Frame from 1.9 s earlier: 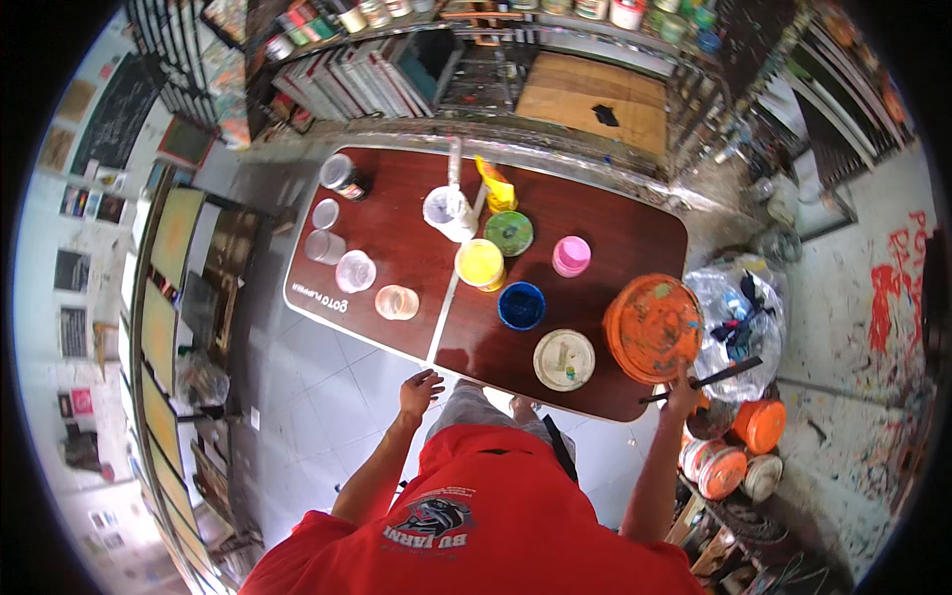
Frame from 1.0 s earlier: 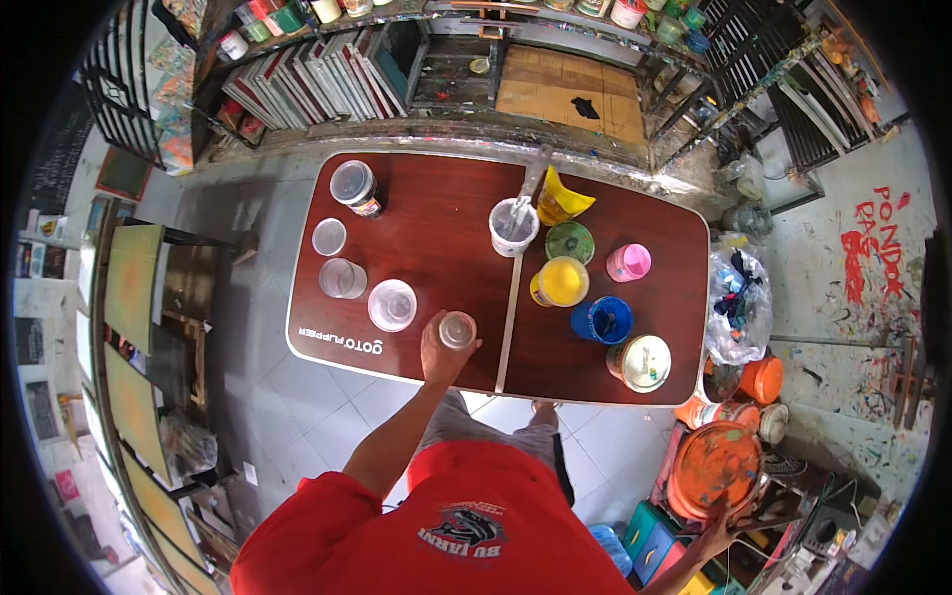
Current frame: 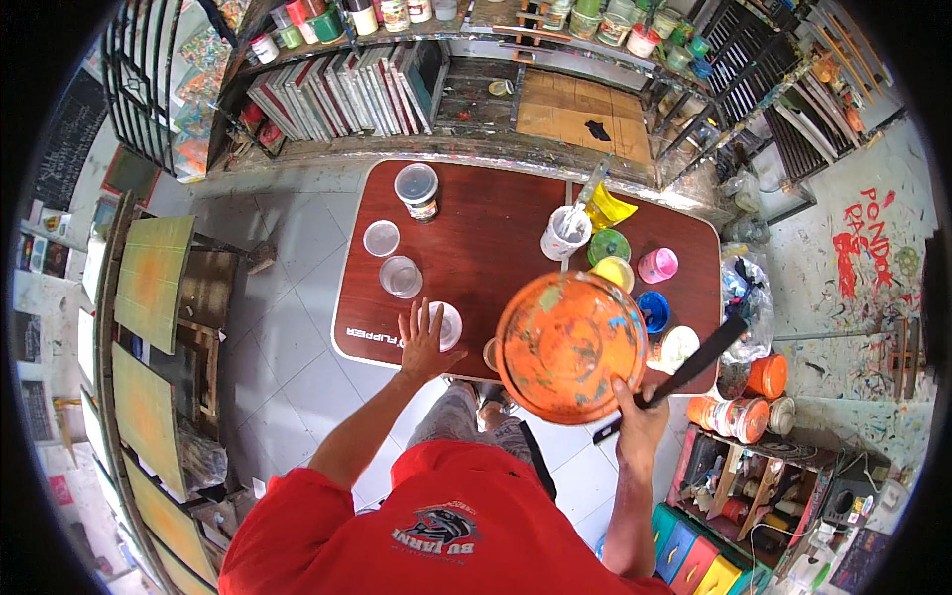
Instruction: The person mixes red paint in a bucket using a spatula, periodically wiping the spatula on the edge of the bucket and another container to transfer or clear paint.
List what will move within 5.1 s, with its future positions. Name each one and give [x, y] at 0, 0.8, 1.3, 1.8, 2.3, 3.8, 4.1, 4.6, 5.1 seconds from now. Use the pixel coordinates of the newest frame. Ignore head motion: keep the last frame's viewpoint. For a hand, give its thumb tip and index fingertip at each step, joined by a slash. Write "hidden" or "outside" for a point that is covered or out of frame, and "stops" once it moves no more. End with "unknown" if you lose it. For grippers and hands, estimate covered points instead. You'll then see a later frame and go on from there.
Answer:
orange paint bucket: [570, 348] [477, 254] [473, 252] [476, 246] [476, 246] [475, 256] [478, 253] [469, 250] [476, 265]
paint-stained orange lid: [571, 347] [483, 249] [478, 248] [479, 241] [479, 241] [478, 252] [487, 248] [481, 248] [485, 264]
long black spatula: [677, 378] [548, 278] [440, 292] [432, 290] [429, 280] [559, 337] stops
left hand: [460, 349]/[440, 303] [335, 313]/[317, 292] [429, 307]/[435, 306] [442, 299]/[447, 295] [437, 291]/[442, 289] [419, 267]/[428, 269] [433, 262]/[445, 267] [440, 266]/[452, 273] [443, 265]/[455, 277]
right hand: [616, 383]/[645, 401] [514, 275]/[528, 289] [467, 318]/[474, 300] [461, 296]/[461, 278] [454, 296]/[458, 272] [530, 267]/[538, 262] [542, 252]/[553, 255] [513, 238]/[499, 213] [461, 247]/[452, 231]

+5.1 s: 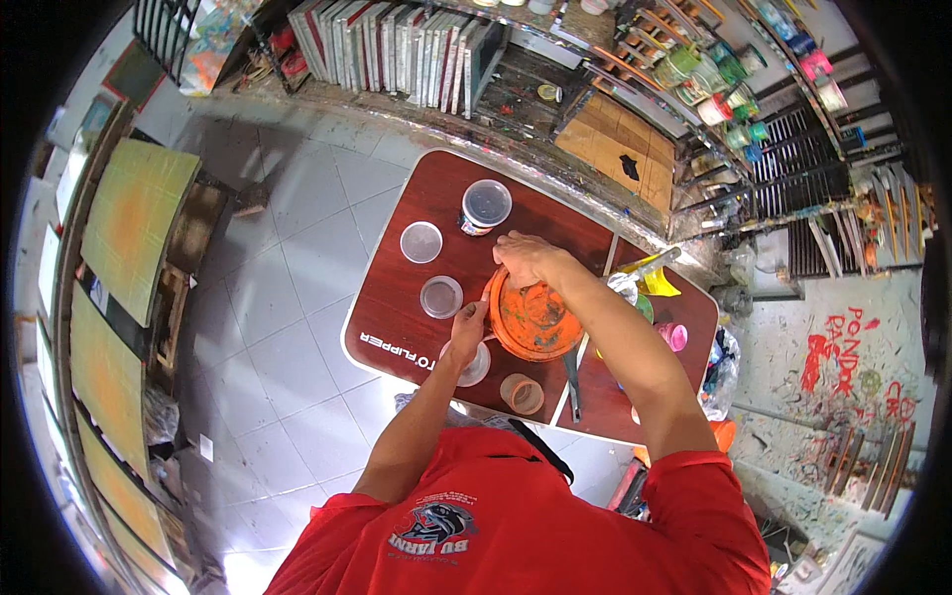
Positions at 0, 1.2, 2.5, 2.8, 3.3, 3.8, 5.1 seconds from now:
orange paint bucket: [530, 314] [530, 312] [538, 317] [541, 325] [544, 325] [551, 321] [343, 409]
paint-stained orange lid: [535, 312] [537, 311] [545, 317] [550, 324] [551, 325] [555, 318] [340, 406]
left hand: [484, 294]/[493, 309] [485, 293]/[495, 309] [499, 289]/[500, 320] [508, 293]/[508, 323] [508, 292]/[509, 322] [504, 286]/[501, 310] [206, 422]/[250, 411]
right hand: [512, 285]/[504, 262] [516, 292]/[502, 261] [530, 300]/[517, 272] [534, 305]/[528, 275] [532, 302]/[522, 273] [605, 337]/[604, 338] [446, 375]/[450, 355]

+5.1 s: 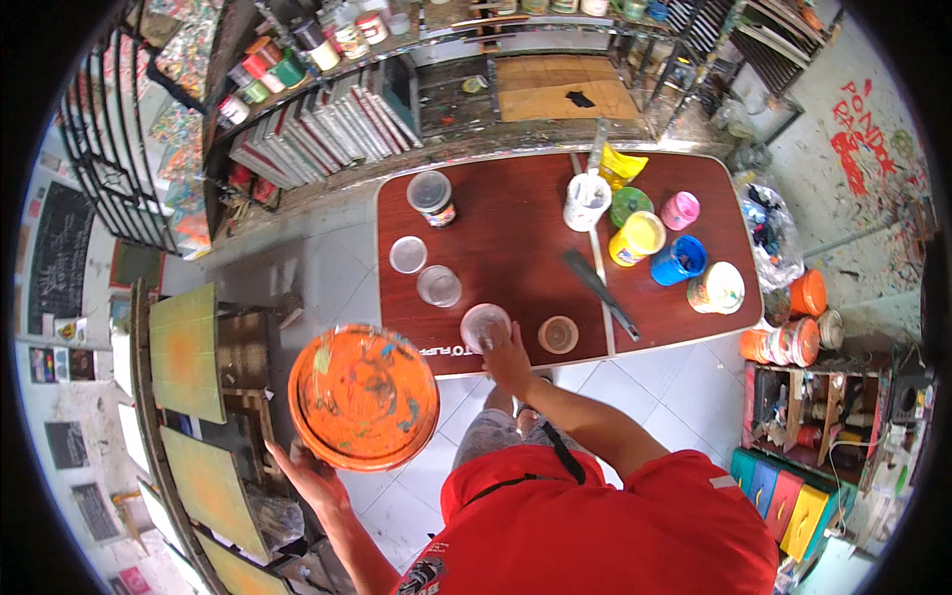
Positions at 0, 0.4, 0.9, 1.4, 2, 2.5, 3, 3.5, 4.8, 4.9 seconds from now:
orange paint bucket: [366, 399] [362, 465] [423, 373] [502, 343] [482, 332] [517, 344] [523, 347] [529, 347] [529, 357] [532, 359]
paint-stained orange lid: [363, 397] [368, 462] [430, 377] [510, 341] [479, 331] [513, 341] [519, 344] [522, 344] [513, 350] [516, 354]
small orange-tinted plastic cup: [558, 335] [558, 335] [560, 336] [545, 265] stops
wide clear plastic tub: [485, 329] [497, 234] [484, 221] stops
left hand: [261, 446]/[299, 431] [298, 512]/[333, 513] [354, 407]/[384, 421] [450, 347]/[472, 354] [471, 318]/[479, 339] [481, 304]/[493, 313] [488, 306]/[497, 323] [504, 304]/[513, 311] [530, 315]/[536, 321] [527, 314]/[534, 319]
right hand: [487, 355]/[482, 335] [501, 260]/[500, 248] [564, 356]/[563, 311] [570, 271]/[571, 243] [486, 317]/[479, 311] [486, 297]/[492, 293] [491, 301]/[495, 300] [496, 297]/[499, 296] [507, 310]/[512, 313] [507, 309]/[512, 313]

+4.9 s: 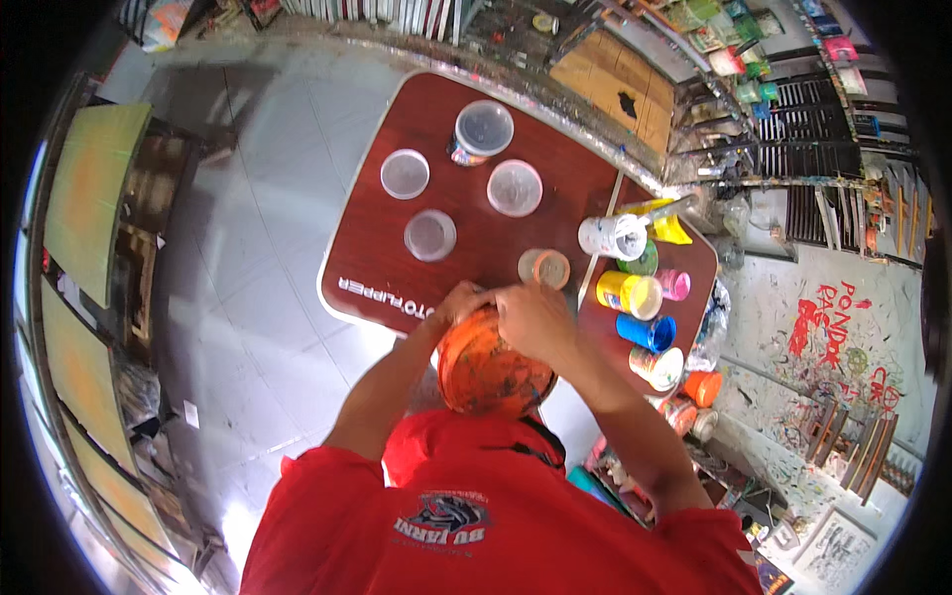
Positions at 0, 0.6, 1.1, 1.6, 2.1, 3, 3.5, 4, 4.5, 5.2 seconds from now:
orange paint bucket: [494, 358] [496, 329] [495, 359] stops
paint-stained orange lid: [497, 363] [515, 372] [618, 367] [684, 471] [701, 410] [685, 349] stops
long black spatula: [572, 305] [572, 305] [572, 305] [572, 305] [572, 305] [564, 317] [580, 327] [604, 363] [560, 368] [519, 366]
left hand: [501, 302]/[501, 307] [442, 289]/[452, 302] [411, 315]/[421, 321] [372, 339]/[380, 333] [352, 345]/[353, 338] [376, 372]/[379, 365] [434, 291]/[428, 278] [420, 317]/[426, 314] [444, 335]/[481, 332] [425, 331]/[477, 317]
right hand: [510, 313]/[509, 316] [546, 359]/[557, 341] [619, 407]/[636, 398] [668, 482]/[679, 481] [681, 415]/[688, 418] [563, 364]/[581, 350] [566, 358]/[573, 353] [576, 392]/[562, 389] [592, 385]/[590, 382] [544, 369]/[546, 366]

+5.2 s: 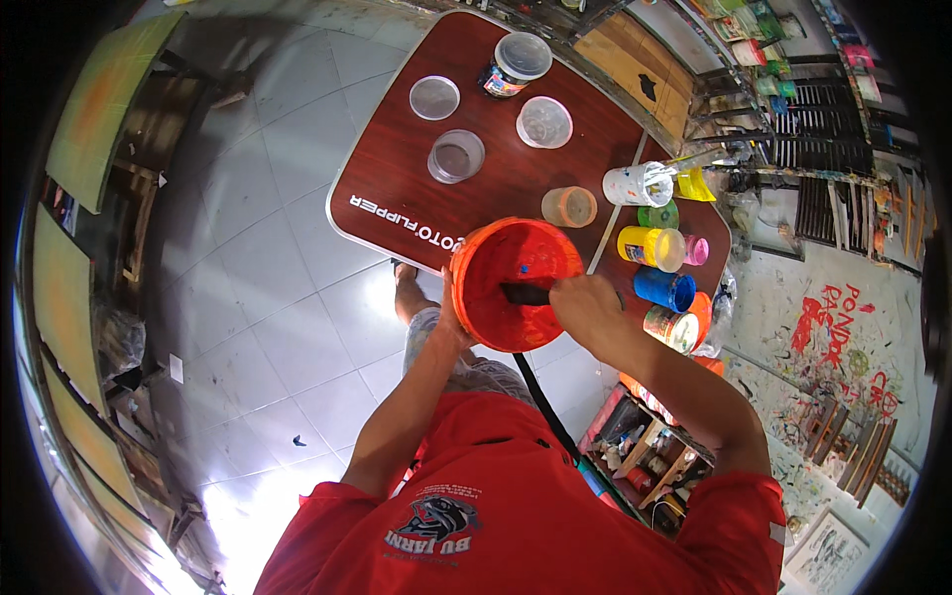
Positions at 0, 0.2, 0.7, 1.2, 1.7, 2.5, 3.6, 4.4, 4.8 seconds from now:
long black spatula: [543, 296] [542, 287] [534, 269] [536, 275] [537, 285] [522, 292] [511, 327] [533, 338] [533, 347]
left hand: [438, 262]/[495, 252] [441, 260]/[501, 251] [444, 259]/[500, 252] [446, 257]/[496, 247] [443, 260]/[491, 250] [442, 257]/[495, 252] [440, 259]/[490, 264] [416, 240]/[412, 261] [547, 197]/[562, 157]
right hand: [568, 303]/[569, 303] [571, 299]/[572, 298] [559, 276]/[561, 276] [554, 280]/[565, 271] [552, 292]/[559, 283] [532, 296]/[542, 294] [525, 334]/[518, 354] [544, 372]/[526, 380] [510, 394]/[511, 379]

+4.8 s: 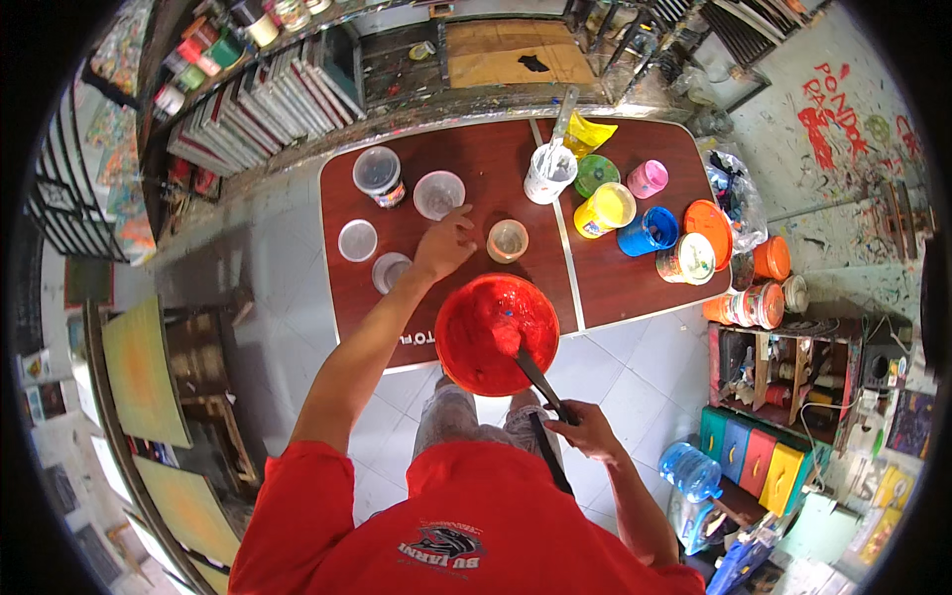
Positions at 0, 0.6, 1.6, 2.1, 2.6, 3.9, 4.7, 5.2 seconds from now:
long black spatula: [537, 378] [539, 393] [547, 381] [545, 376] [565, 404] [567, 358] [548, 372] [573, 378]
small orange-tinted plastic cup: [507, 241] [492, 224] [473, 336] [475, 334] [472, 335] [493, 334] [458, 312] [471, 310]
left hand: [477, 253]/[466, 212] [504, 250]/[493, 207] [488, 358]/[461, 303] [493, 361]/[467, 301] [485, 362]/[464, 303] [499, 360]/[502, 313] [482, 341]/[448, 287] [493, 337]/[460, 283]
right hand: [544, 424]/[546, 410] [537, 441]/[540, 431] [575, 427]/[585, 408] [591, 420]/[586, 399] [607, 443]/[600, 414] [630, 375]/[620, 351] [583, 393]/[599, 408] [618, 404]/[628, 414]

